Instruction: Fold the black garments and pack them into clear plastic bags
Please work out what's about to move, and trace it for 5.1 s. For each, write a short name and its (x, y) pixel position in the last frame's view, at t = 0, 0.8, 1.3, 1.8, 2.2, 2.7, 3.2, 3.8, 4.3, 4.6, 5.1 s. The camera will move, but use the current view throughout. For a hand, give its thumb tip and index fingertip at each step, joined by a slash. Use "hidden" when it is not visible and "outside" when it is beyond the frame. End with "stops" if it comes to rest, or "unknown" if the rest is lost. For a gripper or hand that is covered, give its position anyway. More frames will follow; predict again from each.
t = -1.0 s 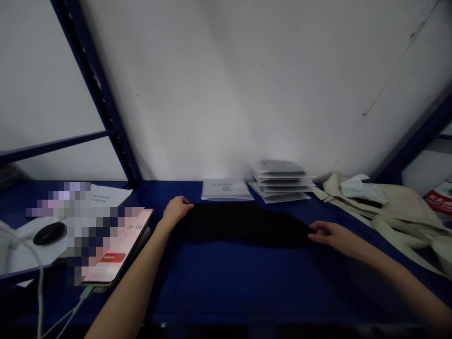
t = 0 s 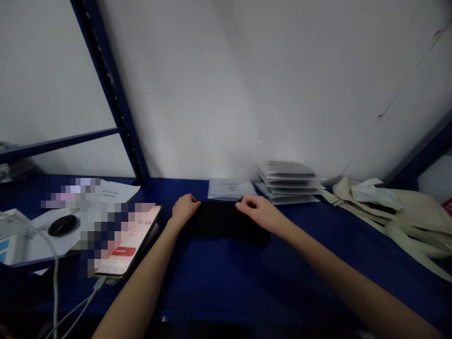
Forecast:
black garment: (226, 221) (220, 218) (219, 218) (227, 210) (242, 215) (235, 218) (232, 222) (243, 219) (244, 225) (240, 224) (239, 215)
left hand: (199, 203)/(196, 203) (201, 222)/(190, 224) (196, 223)/(191, 223) (202, 197)/(201, 194) (233, 206)/(234, 205) (259, 239)/(258, 236) (258, 251)/(257, 245) (244, 231)/(241, 239) (225, 211)/(226, 217) (224, 208)/(221, 215) (223, 207)/(222, 208)
right hand: (237, 205)/(246, 215) (229, 228)/(222, 215) (229, 238)/(220, 228) (220, 241)/(214, 222) (251, 211)/(249, 214) (260, 217)/(261, 225) (243, 207)/(239, 198) (255, 229)/(265, 234) (257, 216)/(266, 223) (253, 216)/(262, 221) (251, 206)/(251, 203)

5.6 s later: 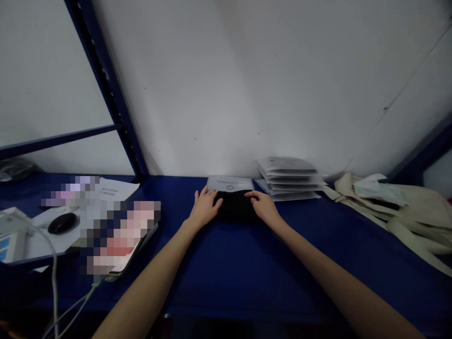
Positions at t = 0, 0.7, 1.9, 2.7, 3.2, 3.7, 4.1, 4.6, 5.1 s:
black garment: (236, 206) (235, 204) (234, 202) (231, 202) (230, 204) (227, 201) (225, 197) (221, 193) (223, 192)
left hand: (221, 199)/(220, 193) (213, 205)/(223, 198) (215, 207)/(225, 196) (218, 193)/(220, 188) (222, 203)/(218, 192) (218, 200)/(219, 192) stops
right hand: (253, 199)/(245, 196) (248, 201)/(248, 193) (244, 200)/(239, 192) (244, 201)/(240, 191) (239, 204)/(241, 192) (229, 219)/(222, 199) (232, 205)/(224, 193) (224, 194)/(222, 184) (224, 186)/(215, 178)

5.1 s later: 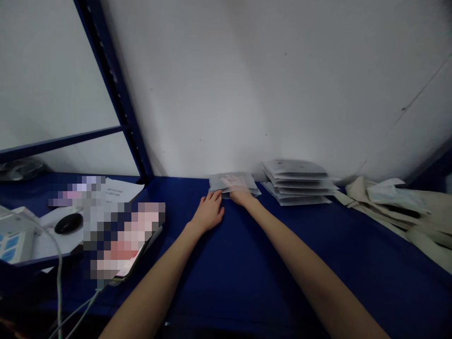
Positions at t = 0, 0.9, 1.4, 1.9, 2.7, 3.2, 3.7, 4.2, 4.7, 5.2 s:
black garment: (228, 195) (232, 194) (236, 196) (245, 198) hidden hidden hidden hidden hidden hidden
clear plastic bag: (234, 185) (236, 186) (237, 189) (240, 195) (239, 194) (228, 195) (212, 193) (192, 189) (177, 186) (175, 185)
left hand: (223, 208)/(225, 197) (220, 203)/(226, 195) (214, 196)/(218, 196) (225, 204)/(228, 201) (216, 198)/(215, 198) (197, 197)/(203, 195) (234, 217)/(241, 201) (211, 200)/(213, 194) (202, 197)/(195, 188) (205, 199)/(196, 195)
right hand: (229, 189)/(220, 181) (242, 205)/(240, 194) (242, 209)/(237, 206) (230, 204)/(228, 212) (245, 197)/(248, 202) (253, 203)/(256, 208) (238, 208)/(241, 218) (242, 204)/(237, 208) (278, 182)/(272, 186) (302, 179)/(301, 182)

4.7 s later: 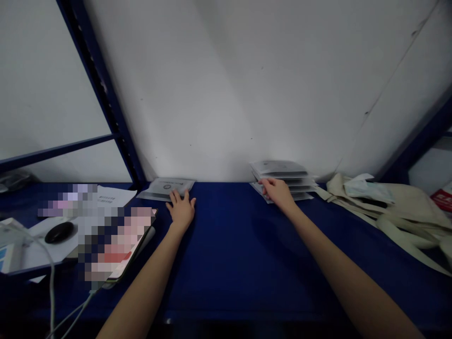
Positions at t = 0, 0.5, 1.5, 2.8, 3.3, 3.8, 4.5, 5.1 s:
clear plastic bag: (279, 168) (279, 169) (225, 191) (233, 185) (234, 188) (229, 189) (228, 188) (205, 186)
black garment: hidden hidden hidden hidden (233, 192) (224, 196) (225, 194) (230, 194)
left hand: (193, 198)/(186, 190) (196, 201)/(188, 197) (199, 199)/(204, 195) (204, 191)/(204, 194) (212, 203)/(217, 194) (217, 205)/(220, 189) (211, 202)/(212, 187) (213, 199)/(218, 195)
right hand: (262, 181)/(257, 185) (284, 177)/(283, 180) (250, 193)/(247, 197) (262, 185)/(272, 189) (258, 189)/(261, 194) (232, 206)/(228, 207) (241, 197)/(231, 196) (254, 185)/(236, 183)

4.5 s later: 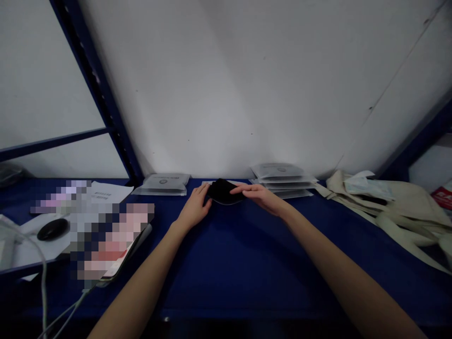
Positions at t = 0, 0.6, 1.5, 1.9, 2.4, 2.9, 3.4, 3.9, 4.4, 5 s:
clear plastic bag: (227, 185) (203, 182) (221, 186) stops
black garment: (225, 191) (229, 190) (227, 235) (219, 226) (218, 225) (231, 227) (237, 236) (232, 261) (234, 258) (235, 257)
left hand: (210, 199)/(211, 184) (212, 196)/(217, 191) (183, 189)/(180, 175) (197, 209)/(208, 200) (212, 213)/(210, 201) (214, 212)/(218, 212) (251, 285)/(248, 270) (197, 221)/(192, 215) (206, 208)/(208, 209) (200, 246)/(197, 224)
right hand: (241, 194)/(231, 193) (255, 182)/(236, 180) (277, 233)/(290, 250) (224, 217)/(233, 222) (224, 215)/(225, 215) (250, 227)/(247, 225) (242, 221)/(252, 233) (247, 226)/(257, 231) (246, 228)/(258, 234) (257, 233)/(259, 231)

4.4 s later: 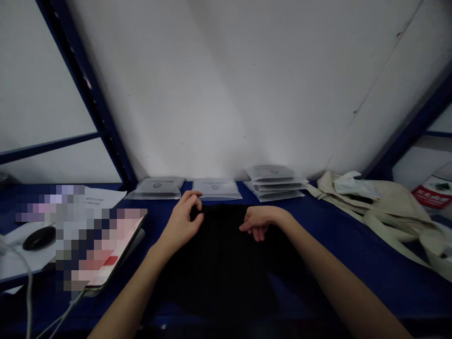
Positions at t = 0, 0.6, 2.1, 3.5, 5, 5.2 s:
black garment: (226, 261) (228, 259) (228, 273) (233, 229) (237, 218) (237, 217)
left hand: (198, 211)/(200, 213) (193, 249)/(190, 227) (139, 301)/(146, 292) (183, 207)/(181, 209) stops
right hand: (239, 230)/(251, 235) (249, 234)/(252, 233) (296, 288)/(280, 285) (270, 223)/(271, 227) unknown

